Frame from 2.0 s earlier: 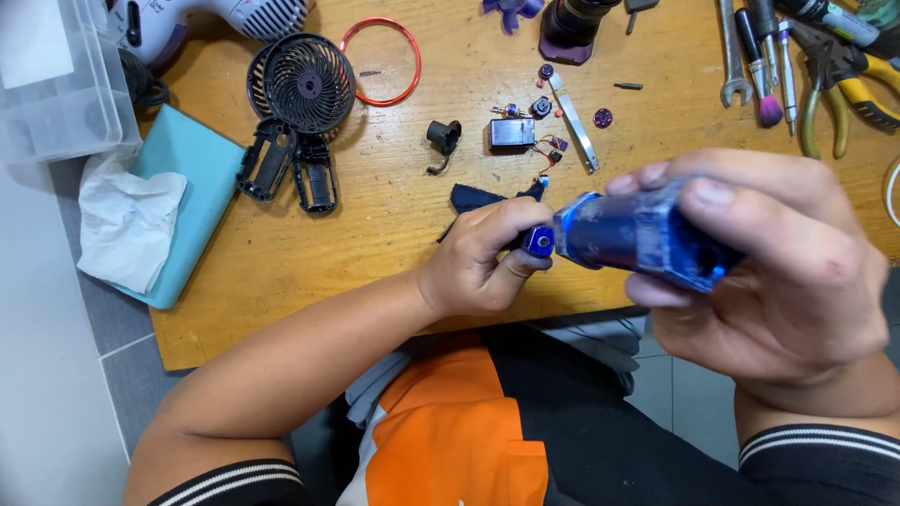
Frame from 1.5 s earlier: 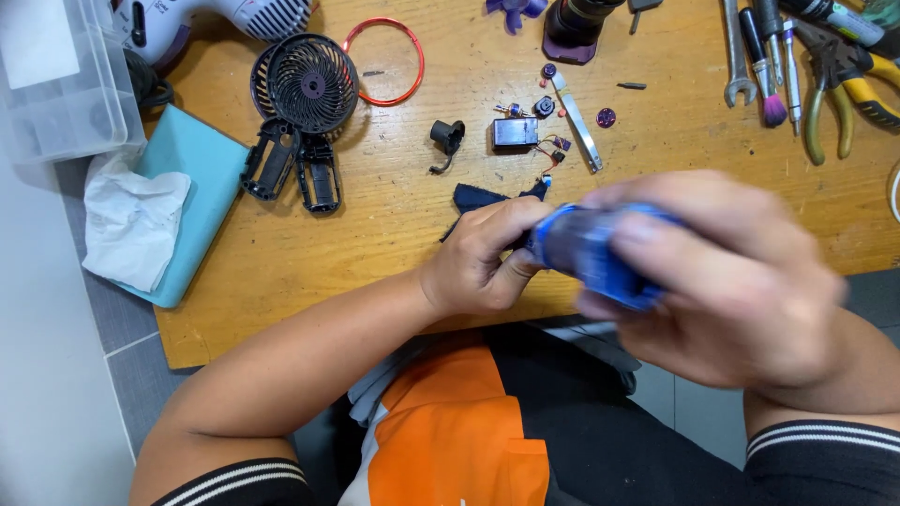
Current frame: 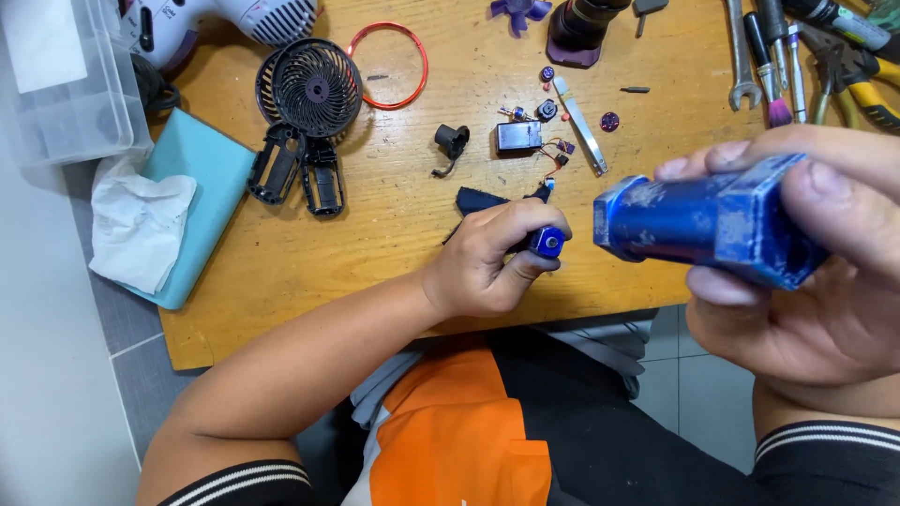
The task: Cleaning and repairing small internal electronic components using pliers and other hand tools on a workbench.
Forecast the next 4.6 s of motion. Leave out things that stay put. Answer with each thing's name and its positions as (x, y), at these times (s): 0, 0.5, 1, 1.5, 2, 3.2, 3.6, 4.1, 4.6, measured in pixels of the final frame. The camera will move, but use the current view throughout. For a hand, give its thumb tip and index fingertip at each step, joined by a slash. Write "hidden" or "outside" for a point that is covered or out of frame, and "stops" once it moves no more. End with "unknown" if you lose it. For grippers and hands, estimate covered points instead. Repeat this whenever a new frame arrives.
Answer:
blue hexagonal metal cylinder: (706, 222) (592, 250) (597, 245) (633, 231) (637, 249) (632, 246) (748, 67) (721, 88) (721, 88)
small blue motor casing: (548, 242) (547, 242) (546, 242) (544, 243) (548, 237) (542, 241) (526, 220) (411, 105) (421, 119)
left hand: (545, 257)/(564, 233) (546, 258)/(562, 225) (544, 254)/(565, 224) (544, 256)/(571, 233) (543, 253)/(569, 226) (540, 255)/(567, 224) (528, 239)/(553, 218) (395, 111)/(444, 108) (402, 126)/(452, 112)
right hand: (710, 231)/(786, 163) (595, 290)/(618, 237) (625, 283)/(609, 244) (648, 270)/(673, 219) (648, 302)/(655, 250) (637, 284)/(663, 249) (747, 80)/(797, 3) (674, 157)/(733, 106) (507, 291)/(537, 237)

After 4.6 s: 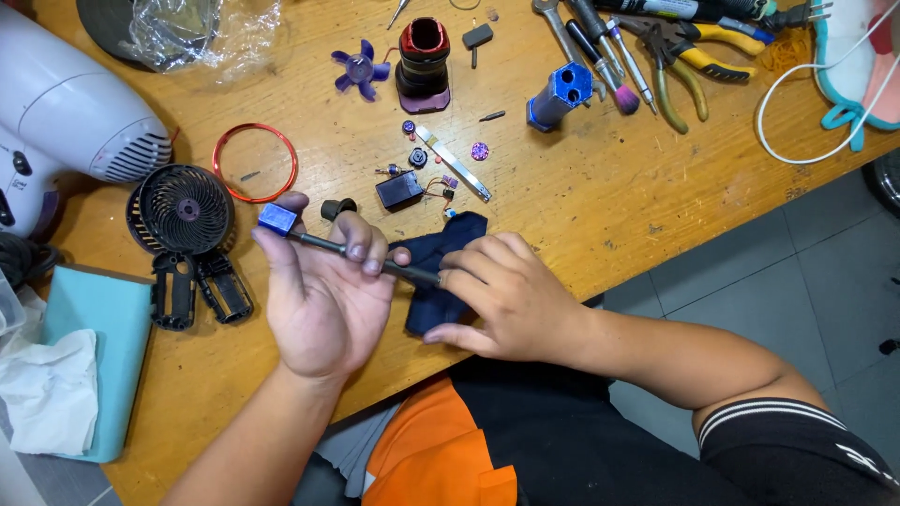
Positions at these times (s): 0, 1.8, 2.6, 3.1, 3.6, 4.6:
small blue motor casing: (277, 219) (354, 237) (355, 224) stops
dark metal punch rod: (368, 259) (458, 252) stops
cutting pliers with olive-yellow handles: (672, 77) hidden (445, 200) (439, 211) (440, 220) (435, 211)
left hand: (262, 230)/(304, 204) (329, 236)/(372, 224) (359, 235)/(364, 208) (371, 246)/(365, 213) (362, 238)/(369, 215) (339, 221)/(364, 232)
right hand: (425, 341)/(442, 279) (726, 137)/(708, 146) (433, 232)/(482, 219) (432, 240)/(490, 228) (425, 241)/(482, 240) (422, 243)/(489, 224)

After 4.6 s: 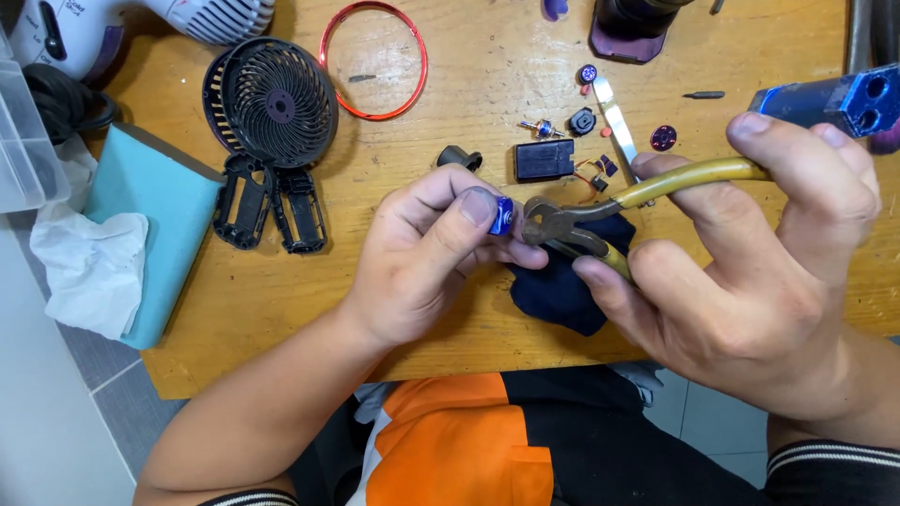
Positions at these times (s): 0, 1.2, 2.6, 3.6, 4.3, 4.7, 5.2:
small blue motor casing: (501, 215) (494, 189) (511, 203) (502, 203) (493, 200) (495, 203) (500, 203)
cutting pliers with olive-yellow handles: (598, 222) (604, 195) (633, 199) (591, 213) stops
left hand: (481, 206)/(499, 222) (495, 206)/(512, 169) (518, 223)/(530, 176) (504, 211)/(525, 192) (504, 211)/(520, 197) (506, 218)/(522, 200) (512, 218)/(523, 198)
right hand: (583, 277)/(681, 281) (590, 240)/(676, 254) (610, 247)/(729, 271) (574, 258)/(685, 288) (559, 245)/(661, 267) (556, 250)/(635, 228) (561, 242)/(658, 240)

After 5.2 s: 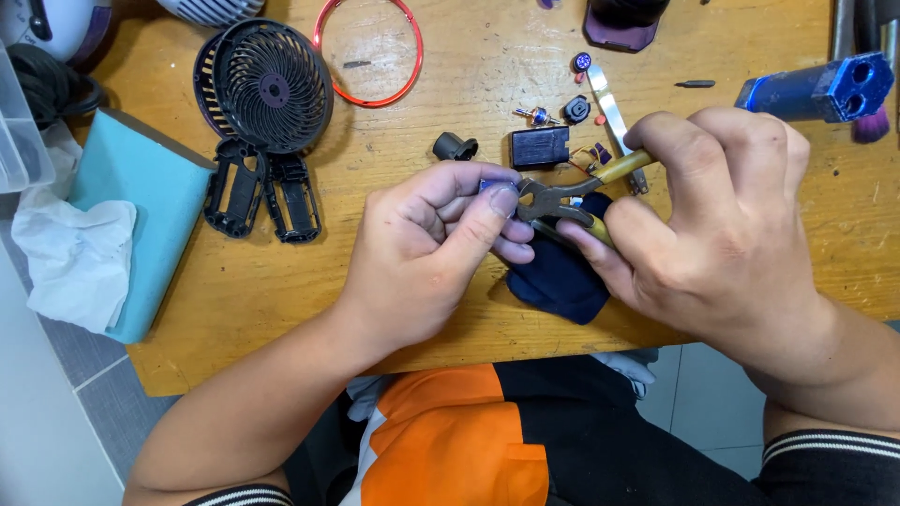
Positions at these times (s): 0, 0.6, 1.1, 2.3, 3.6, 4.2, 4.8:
small blue motor casing: (496, 188) (477, 173) (498, 190) (501, 189) (473, 199) (493, 193) (502, 195)
cutting pliers with olive-yellow handles: (584, 197) (592, 210) (598, 187) (593, 193) (718, 112) (605, 183) (587, 197)
left hand: (508, 202)/(519, 184) (472, 177)/(493, 159) (491, 188)/(510, 172) (508, 205)/(527, 172) (481, 214)/(494, 175) (495, 202)/(520, 168) (512, 211)/(522, 185)
right hand: (557, 227)/(651, 224) (569, 236)/(639, 201) (581, 236)/(677, 236) (569, 225)/(663, 234) (816, 115)/(771, 222) (591, 226)/(665, 230) (563, 231)/(650, 242)

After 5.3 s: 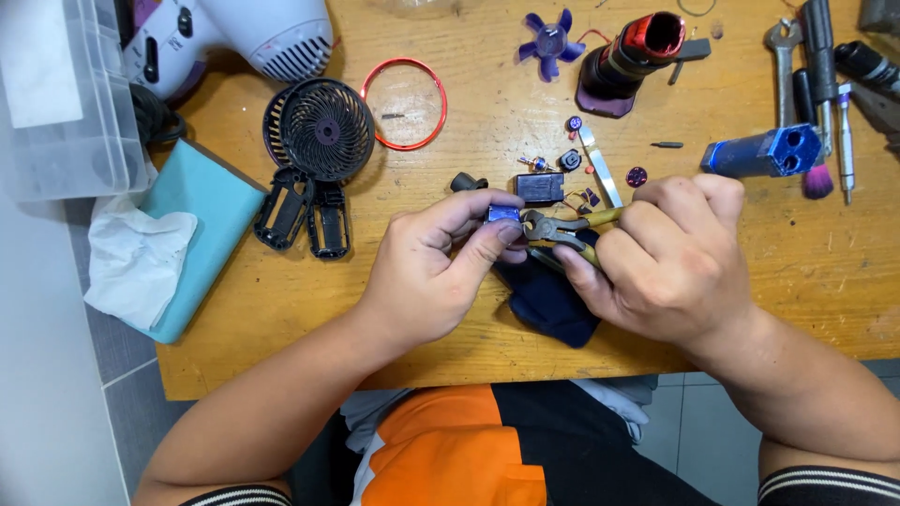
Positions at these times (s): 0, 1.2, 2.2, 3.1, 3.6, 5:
small blue motor casing: (503, 216) (512, 224) (520, 230) (517, 237) (487, 206) (513, 221)
cutting pliers with olive-yellow handles: (574, 231) (579, 227) (590, 223) (581, 241) (602, 216) (584, 225)
left hand: (511, 228)/(522, 208) (516, 235)/(525, 209) (521, 240)/(538, 206) (517, 242)/(537, 220) (482, 206)/(510, 202) (511, 221)/(537, 210)
right hand: (556, 249)/(631, 266) (558, 249)/(625, 259) (568, 251)/(637, 263) (557, 260)/(630, 274) (578, 248)/(664, 268) (565, 249)/(643, 272)

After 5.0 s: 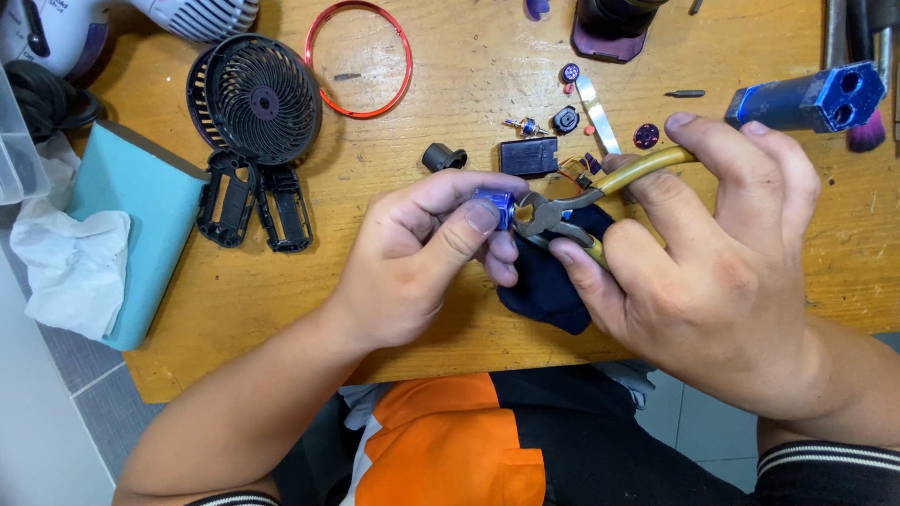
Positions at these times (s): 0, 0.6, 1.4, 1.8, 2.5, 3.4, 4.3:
small blue motor casing: (494, 207) (492, 207) (490, 203) (480, 205) (488, 199) (491, 203) (463, 201)
cutting pliers with olive-yellow handles: (579, 209) (574, 219) (572, 216) (608, 213) (576, 210) (574, 219) (728, 205)
left hand: (489, 210)/(523, 190) (491, 213)/(518, 193) (491, 209)/(517, 191) (456, 200)/(517, 185) (474, 209)/(508, 175) (486, 214)/(509, 189) (435, 185)/(505, 184)
right hand: (555, 240)/(651, 264) (552, 238)/(634, 262) (550, 234)/(634, 264) (573, 253)/(684, 270) (549, 238)/(648, 264) (540, 239)/(629, 268) (711, 215)/(768, 269)

